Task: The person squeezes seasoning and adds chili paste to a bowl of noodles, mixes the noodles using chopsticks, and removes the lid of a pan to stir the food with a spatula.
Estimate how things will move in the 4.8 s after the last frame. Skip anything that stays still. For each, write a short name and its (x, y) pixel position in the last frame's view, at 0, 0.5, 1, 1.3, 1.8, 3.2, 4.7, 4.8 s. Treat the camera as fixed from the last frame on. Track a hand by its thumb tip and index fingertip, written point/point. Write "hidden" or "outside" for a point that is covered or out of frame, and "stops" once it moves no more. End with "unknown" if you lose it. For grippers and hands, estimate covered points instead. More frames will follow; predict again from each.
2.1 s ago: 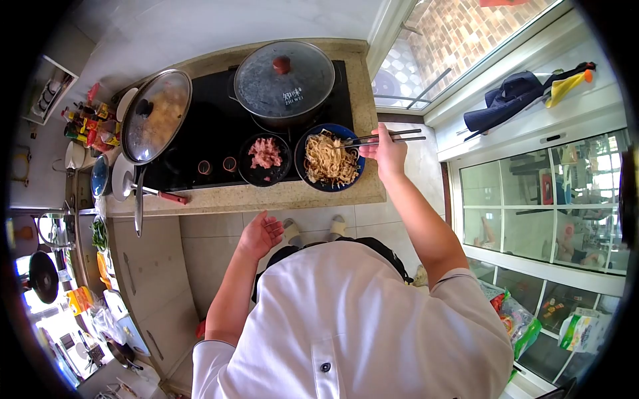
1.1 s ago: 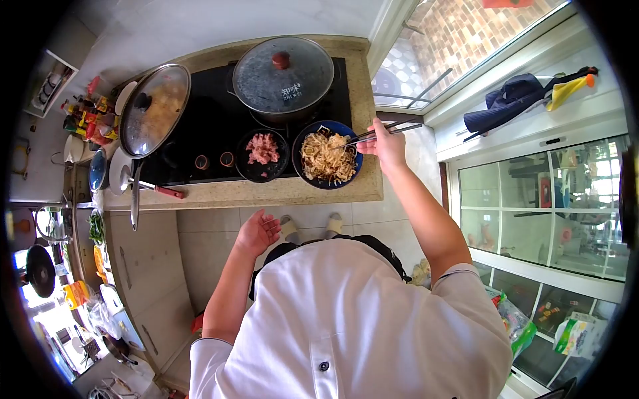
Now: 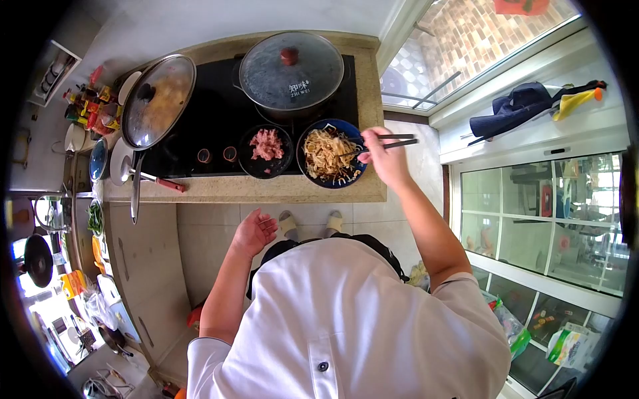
pair of black chopsticks: (385, 143) (384, 137) (376, 128) (354, 157) (374, 146) (385, 147) (376, 140) (383, 138)
left hand: (258, 209)/(266, 218) (258, 207)/(266, 216) (284, 191)/(292, 201) (280, 195)/(288, 205) (275, 199)/(282, 208) stops
right hand: (367, 134)/(363, 135) (379, 124)/(371, 136) (371, 114)/(368, 127) (337, 147)/(335, 147) (382, 132)/(372, 142) (372, 137)/(366, 146) (373, 128)/(364, 138) (382, 123)/(373, 134)

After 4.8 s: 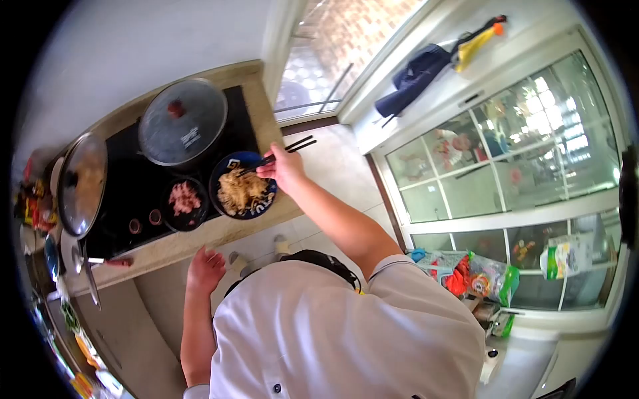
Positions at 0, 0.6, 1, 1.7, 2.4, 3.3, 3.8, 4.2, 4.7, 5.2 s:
pair of black chopsticks: (280, 156) (279, 167) (289, 156) (280, 162) (269, 163) (287, 165) (286, 163) (281, 160) (260, 170) (265, 174)
right hand: (274, 142)/(269, 155) (267, 163)/(268, 171) (286, 141)/(280, 154) (278, 149)/(273, 160) (263, 153)/(260, 165) (283, 154)/(279, 163) (276, 154)/(276, 165) (268, 153)/(266, 160) (251, 163)/(250, 171) (252, 171)/(258, 179)

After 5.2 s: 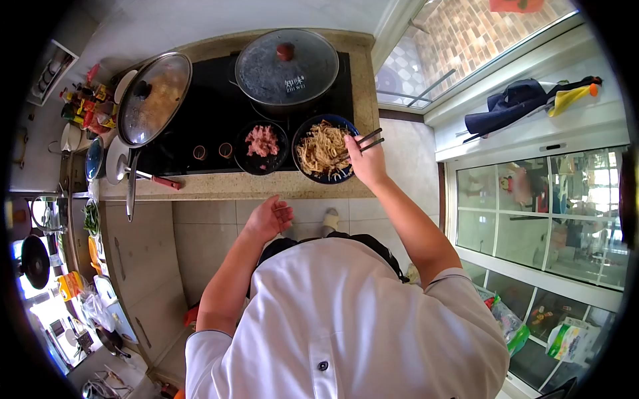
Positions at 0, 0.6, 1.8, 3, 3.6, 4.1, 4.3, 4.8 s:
pair of black chopsticks: (360, 146) (361, 136) (352, 156) (364, 160) (344, 158) (336, 144) (329, 143) (365, 139)
left hand: (276, 196)/(283, 205) (281, 193)/(286, 203) (499, 259)/(509, 240) (285, 217)/(295, 209) (277, 210)/(285, 207) (269, 211)/(277, 209) (262, 213)/(270, 210) (255, 212)/(263, 208)
right hand: (349, 138)/(351, 149) (348, 131)/(347, 137) (338, 151)/(340, 166) (359, 146)/(354, 158) (330, 153)/(332, 160) (323, 140)/(325, 147) (317, 136)/(320, 145) (354, 126)/(356, 135)

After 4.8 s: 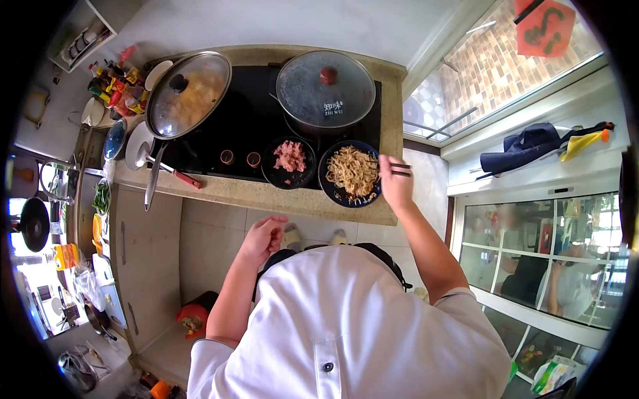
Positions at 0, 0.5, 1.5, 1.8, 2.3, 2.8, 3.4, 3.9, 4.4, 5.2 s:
blue bowl of noodles: (352, 174) (352, 174) (352, 174) (352, 174) (352, 174) (352, 174) (352, 174) (353, 175) (352, 174) (352, 199)
pair of black chopsticks: (391, 171) (385, 153) (409, 173) (405, 171) (403, 161) (383, 169) (377, 154) (401, 153) (407, 142) (407, 149)
left hand: (278, 224)/(286, 221) (283, 227)/(290, 224) (285, 254)/(292, 252) (282, 246)/(289, 245) (309, 224)/(315, 223) (352, 233)/(354, 229) (352, 230)/(355, 227) (352, 206)/(356, 204) (354, 203)/(350, 195) (359, 233)/(347, 223)
right hand: (383, 157)/(383, 165) (370, 146)/(369, 152) (399, 165)/(395, 173) (389, 168)/(388, 174) (389, 160)/(387, 166) (373, 174)/(372, 175) (368, 151)/(366, 155) (392, 150)/(389, 154) (394, 138)/(392, 143) (397, 145)/(392, 150)

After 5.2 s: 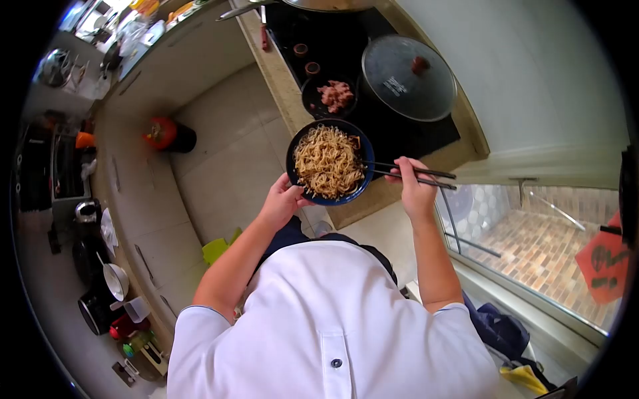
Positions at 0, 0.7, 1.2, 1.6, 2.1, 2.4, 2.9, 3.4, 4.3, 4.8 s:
blue bowl of noodles: (330, 162) (177, 169) (114, 175) (100, 178) stops
pair of black chopsticks: (409, 174) (215, 145) (129, 128) (107, 100) (98, 106) (89, 126) (88, 157) (87, 153) (87, 181) (109, 226)
left hand: (303, 186)/(306, 171) (169, 198)/(169, 186) (114, 201)/(114, 193) (104, 193)/(104, 191) (103, 191)/(103, 191) (102, 190)/(102, 190) (101, 193)/(103, 195) (100, 191)/(102, 197) (103, 203)/(106, 203) (107, 234)/(102, 239)
right hand: (405, 159)/(398, 160) (198, 136)/(199, 137) (124, 112)/(123, 122) (103, 88)/(103, 96) (94, 98)/(95, 104) (83, 122)/(86, 126) (80, 161)/(82, 160) (80, 162)/(83, 162) (81, 190)/(79, 191) (103, 224)/(102, 227)

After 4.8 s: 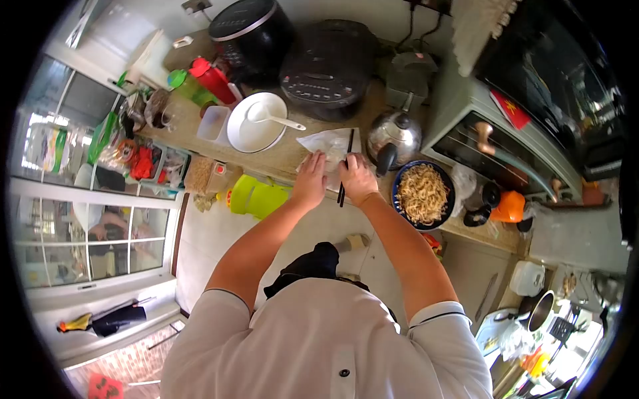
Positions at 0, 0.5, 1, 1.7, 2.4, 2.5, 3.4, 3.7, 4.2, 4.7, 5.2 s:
left hand: (324, 175)/(323, 154) (321, 169)/(320, 154) (319, 167)/(318, 164) (442, 290)/(449, 285) outside outside outside outside outside outside (414, 355)/(417, 352)
right hand: (344, 174)/(344, 165) (350, 181)/(342, 163) (394, 226)/(393, 212) (450, 365)/(457, 364) outside outside unknown

